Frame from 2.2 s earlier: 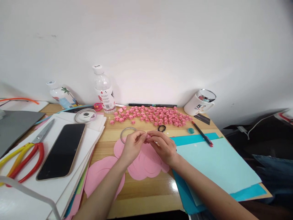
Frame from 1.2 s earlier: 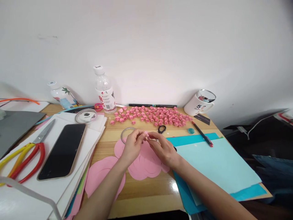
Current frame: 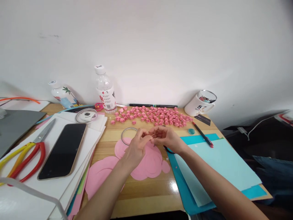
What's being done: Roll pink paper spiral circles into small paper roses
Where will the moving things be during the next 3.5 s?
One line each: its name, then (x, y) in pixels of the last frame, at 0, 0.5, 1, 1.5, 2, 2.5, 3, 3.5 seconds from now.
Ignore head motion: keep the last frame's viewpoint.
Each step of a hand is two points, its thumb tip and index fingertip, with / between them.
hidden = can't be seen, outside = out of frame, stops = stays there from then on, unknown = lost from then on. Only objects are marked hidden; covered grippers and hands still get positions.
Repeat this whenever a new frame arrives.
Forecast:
small pink paper rose: (152, 135) (143, 121) (137, 119) hidden hidden hidden hidden hidden
thin roll of double-sided tape: (130, 136) (133, 134) (132, 135) (132, 135) (131, 134) (129, 134) (123, 131) (122, 131)
small black-handled scissors: (166, 147) (166, 147) (166, 147) (166, 147) (166, 147) (164, 140) (163, 139) (161, 141)
left hand: (146, 140)/(154, 142) (133, 131)/(133, 122) (131, 131)/(130, 121) (129, 132)/(128, 123) (139, 137)/(130, 120) (136, 135)/(135, 127) (130, 134)/(133, 125) (130, 135)/(133, 126)
right hand: (151, 141)/(150, 135) (143, 123)/(144, 124) (138, 121)/(139, 122) (142, 121)/(136, 121) (161, 139)/(158, 135) (167, 140)/(160, 136) (166, 142)/(157, 135) (167, 139)/(159, 137)

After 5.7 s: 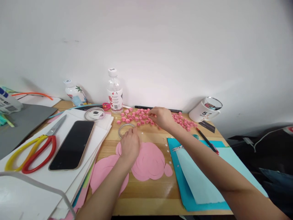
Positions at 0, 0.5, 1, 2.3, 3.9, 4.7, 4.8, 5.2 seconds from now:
thin roll of double-sided tape: (127, 131) (127, 131) (127, 131) (127, 131) (112, 121) (112, 123) (113, 123) (121, 120)
pink paper spiral circle: hidden hidden hidden hidden (150, 144) (133, 123) (140, 117) (151, 147)
left hand: (134, 135)/(136, 130) (134, 136)/(136, 131) (134, 136)/(136, 130) (134, 136)/(136, 130) (122, 124)/(113, 118) (122, 127)/(114, 120) (122, 127)/(115, 119) (131, 127)/(124, 119)
right hand: (149, 115)/(148, 117) (143, 117)/(141, 117) (141, 117)/(141, 118) (140, 119)/(139, 122) (137, 154)/(134, 145) (138, 119)/(139, 121) (147, 113)/(147, 113) (157, 144)/(153, 137)

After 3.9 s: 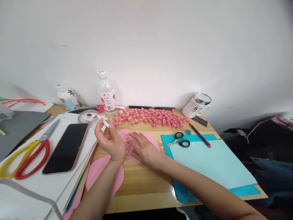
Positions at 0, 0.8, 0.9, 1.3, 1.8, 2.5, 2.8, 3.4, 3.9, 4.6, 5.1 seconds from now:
thin roll of double-sided tape: (103, 122) (103, 124) (105, 124) (113, 120) (118, 130) (123, 129) stops
pink paper spiral circle: (144, 142) (126, 123) (132, 116) (145, 145) (146, 144) (141, 132) (146, 140) (145, 142) stops
left hand: (114, 124)/(104, 119) (114, 128)/(106, 120) (114, 127)/(106, 120) (123, 127)/(116, 119) (127, 130)/(129, 124) (137, 125)/(139, 136) (144, 130)/(143, 140) (143, 132)/(142, 141) stops
right hand: (132, 153)/(129, 144) (131, 119)/(132, 121) (137, 112)/(138, 112) (150, 142)/(147, 135) (151, 139)/(149, 136) (153, 134)/(151, 133) (159, 128)/(159, 132) (172, 150)/(167, 146) (179, 158)/(174, 153) (154, 144)/(154, 138) (168, 186)/(159, 174)

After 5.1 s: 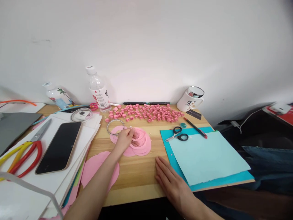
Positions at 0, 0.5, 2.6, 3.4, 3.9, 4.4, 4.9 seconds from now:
pink paper spiral circle: (138, 137) (137, 134) (129, 119) (141, 132) (141, 130) (143, 129) (140, 128)
left hand: (138, 128)/(137, 137) (134, 124)/(134, 132) (124, 120)/(128, 122) (140, 128)/(137, 122) (133, 122)/(138, 126) (146, 137)/(141, 121) (134, 124)/(138, 125)
right hand: (161, 178)/(153, 167) (177, 189)/(179, 198) (170, 177)/(164, 177) (146, 128)/(144, 125) (146, 128)/(145, 125) (147, 128)/(146, 124) (149, 126)/(145, 122)

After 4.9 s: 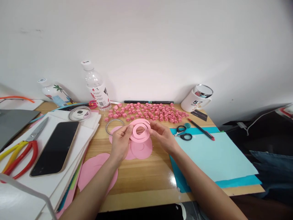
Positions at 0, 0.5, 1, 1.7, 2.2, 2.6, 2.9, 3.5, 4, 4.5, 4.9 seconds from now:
small black-handled scissors: (181, 134) (181, 134) (181, 134) (180, 134) (179, 133) (174, 149) (161, 143) (159, 142) (158, 143) (173, 140) (179, 142)
pink paper spiral circle: (140, 130) (140, 142) (141, 140) (140, 139) (138, 138) (140, 139) (139, 141) (139, 140) (140, 140) (139, 140) (139, 143)
left hand: (134, 126)/(139, 127) (142, 133)/(142, 133) (139, 131)/(140, 131) (138, 129)/(140, 131) (136, 128)/(138, 134) (138, 129)/(139, 133) (139, 131)/(140, 134) (140, 131)/(141, 134) (140, 131)/(141, 135) (139, 131)/(138, 137) (139, 131)/(142, 132)
right hand: (150, 129)/(146, 124) (145, 135)/(143, 135) (146, 135)/(144, 135) (195, 137)/(181, 129) (188, 136)/(178, 130) (170, 163)/(163, 140) (158, 152)/(155, 139) (160, 148)/(154, 141) (156, 149)/(154, 146) (171, 145)/(170, 140) (185, 142)/(179, 135)

